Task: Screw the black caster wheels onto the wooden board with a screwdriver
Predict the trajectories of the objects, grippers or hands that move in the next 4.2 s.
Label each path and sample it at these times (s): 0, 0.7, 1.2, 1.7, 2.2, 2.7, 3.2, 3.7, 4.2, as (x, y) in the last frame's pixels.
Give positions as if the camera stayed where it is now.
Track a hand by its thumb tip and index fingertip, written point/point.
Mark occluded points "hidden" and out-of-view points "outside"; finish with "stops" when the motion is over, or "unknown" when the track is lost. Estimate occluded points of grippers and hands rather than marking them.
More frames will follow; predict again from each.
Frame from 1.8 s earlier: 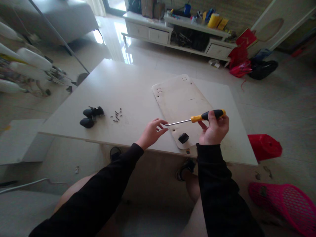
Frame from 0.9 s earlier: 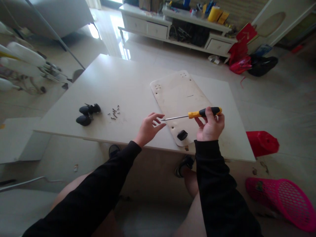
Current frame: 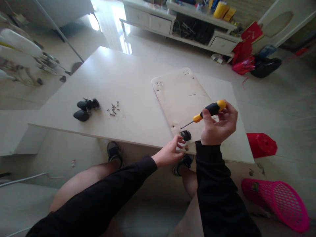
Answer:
yellow and black screwdriver: (205, 114) (192, 117) (192, 118) (193, 121) (189, 123) (188, 124) (188, 122) (188, 121) (191, 122)
left hand: (184, 155)/(185, 141) (185, 156)/(192, 146) (181, 154)/(185, 151) (173, 140)/(177, 138) (174, 130)/(178, 129) (177, 128)/(183, 124) (178, 129)/(185, 127) (187, 130)/(185, 131) (186, 130)/(190, 126)
right hand: (204, 108)/(222, 102) (187, 117)/(201, 105) (186, 118)/(200, 105) (187, 122)/(198, 109) (184, 123)/(194, 112) (186, 122)/(194, 113) unknown

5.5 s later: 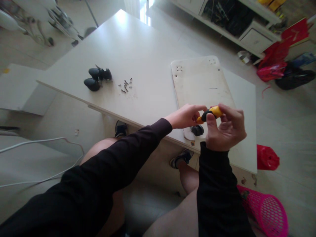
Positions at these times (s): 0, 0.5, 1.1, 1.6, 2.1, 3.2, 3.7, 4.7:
yellow and black screwdriver: (207, 115) (209, 117) (213, 118) (209, 116) (212, 117) (165, 65) (165, 64) (177, 73)
pale wooden board: (202, 96) (202, 96) (202, 96) (202, 96) (202, 96) (201, 103) stops
black caster wheel: (197, 130) (197, 130) (197, 130) (197, 130) (197, 130) (193, 130) (192, 131) (218, 141)
left hand: (201, 123)/(207, 118) (200, 123)/(207, 119) (199, 124)/(206, 120) (201, 123)/(206, 119) (199, 124)/(205, 120) (176, 83)/(170, 83) (175, 82)/(169, 81) (182, 92)/(177, 90)
right hand: (206, 115)/(218, 106) (206, 115)/(223, 108) (206, 113)/(225, 108) (206, 116)/(221, 108) (208, 114)/(228, 110) (210, 132)/(221, 138) (200, 132)/(212, 134) (222, 140)/(228, 135)

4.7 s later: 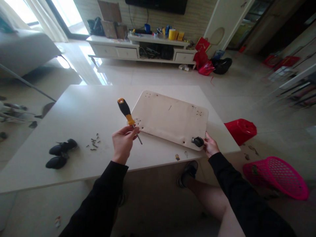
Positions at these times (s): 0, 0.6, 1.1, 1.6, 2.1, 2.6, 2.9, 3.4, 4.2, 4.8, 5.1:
yellow and black screwdriver: (128, 117) (124, 119) (124, 119) (125, 120) (160, 137) (153, 140) (156, 137) (156, 138) (157, 138) (169, 127) (167, 125)
pale wooden board: (169, 118) (156, 123) (149, 128) (160, 129) (157, 130) stops
black caster wheel: (198, 142) (189, 143) (188, 145) (197, 142) (196, 144) stops
small metal screw: hidden hidden hidden hidden hidden hidden hidden hidden (97, 149) (129, 140) (133, 140)
left hand: (140, 128)/(137, 126) (136, 129)/(133, 127) (135, 129)/(133, 127) (137, 130)/(134, 128) (155, 149)/(157, 148) (139, 156)/(141, 150) (85, 150)/(86, 149) (95, 154)/(99, 149) (99, 150)/(100, 151) (130, 140)/(128, 140) (133, 140)/(130, 140)
right hand: (199, 139)/(202, 131) (190, 139)/(192, 130) (187, 139)/(190, 131) (202, 133)/(204, 130) (170, 131)/(168, 124) (157, 130)/(159, 129) (160, 126)/(164, 127) (161, 127)/(164, 128) (161, 126)/(165, 127) (178, 120)/(179, 124) (176, 119)/(179, 122)

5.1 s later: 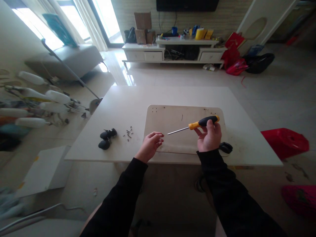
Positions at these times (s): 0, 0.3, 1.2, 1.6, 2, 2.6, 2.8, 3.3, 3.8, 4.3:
yellow and black screwdriver: (197, 124) (196, 125) (197, 127) (197, 128) (196, 128) (195, 126) (196, 126) (192, 129) (187, 130) (183, 132)
black caster wheel: (104, 144) (104, 144) (104, 144) (104, 144) (104, 144) (104, 143) (105, 142) (140, 139) (151, 141) (152, 143)
small metal screw: (163, 135) (166, 135) (167, 136) (166, 135) (164, 134) (164, 133) (165, 133) (162, 139) (162, 141) (165, 142)
left hand: (163, 135)/(160, 135) (166, 136)/(163, 136) (168, 137)/(164, 137) (167, 136)/(163, 136) (158, 135)/(155, 131) (111, 144)/(105, 142) (112, 143)/(104, 140) (145, 143)/(141, 136) (152, 145)/(152, 139) (152, 146)/(155, 138)
right hand: (210, 119)/(210, 123) (210, 120)/(210, 124) (210, 121)/(211, 125) (207, 121)/(210, 125) (207, 120)/(208, 124) (207, 118)/(208, 122) (208, 118)/(209, 122) (202, 121)/(203, 125) (195, 122)/(198, 126) (183, 128)/(189, 127)

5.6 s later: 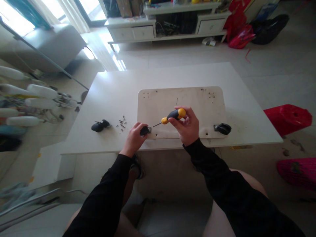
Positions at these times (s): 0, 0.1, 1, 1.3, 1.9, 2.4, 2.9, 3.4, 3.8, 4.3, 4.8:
yellow and black screwdriver: (170, 117) (170, 117) (160, 119) (151, 118) (147, 121) (146, 118) (144, 120) stops
left hand: (146, 134)/(149, 128) (146, 134)/(149, 128) (146, 134)/(149, 128) (146, 134)/(149, 127) (148, 131)/(148, 122) (149, 124)/(149, 122) (148, 125)/(147, 122) (150, 126)/(149, 118) (149, 124)/(148, 120) stops
right hand: (167, 119)/(174, 110) (166, 119)/(173, 110) (156, 125)/(159, 108) (149, 124)/(144, 105) (141, 126)/(132, 115) (146, 121)/(133, 110) (138, 125)/(134, 118) (144, 123)/(136, 120) (142, 121)/(136, 118) (141, 125)/(139, 119) (142, 125)/(138, 119)

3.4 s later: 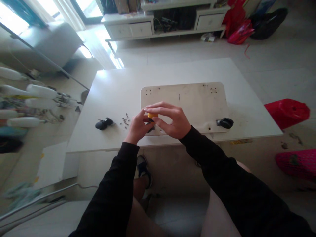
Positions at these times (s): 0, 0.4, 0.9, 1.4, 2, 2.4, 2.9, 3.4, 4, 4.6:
yellow and black screwdriver: (152, 116) (150, 115) (151, 116) (151, 117) (153, 117) (151, 118) (150, 118) (150, 117) (171, 98) (174, 99)
left hand: (154, 122)/(153, 114) (153, 121)/(153, 116) (153, 121)/(153, 116) (154, 121)/(154, 117) (154, 122)/(154, 117) (152, 123)/(152, 119) (153, 123)/(152, 119) (153, 123)/(153, 118) (143, 122)/(147, 113) (151, 130)/(151, 124)
right hand: (152, 117)/(144, 114) (150, 116)/(144, 113) (149, 119)/(147, 113) (150, 119)/(146, 113) (148, 122)/(150, 115) (151, 120)/(147, 118) (152, 118)/(146, 117) (150, 121)/(148, 115) (174, 92)/(179, 77) (178, 93)/(183, 79)

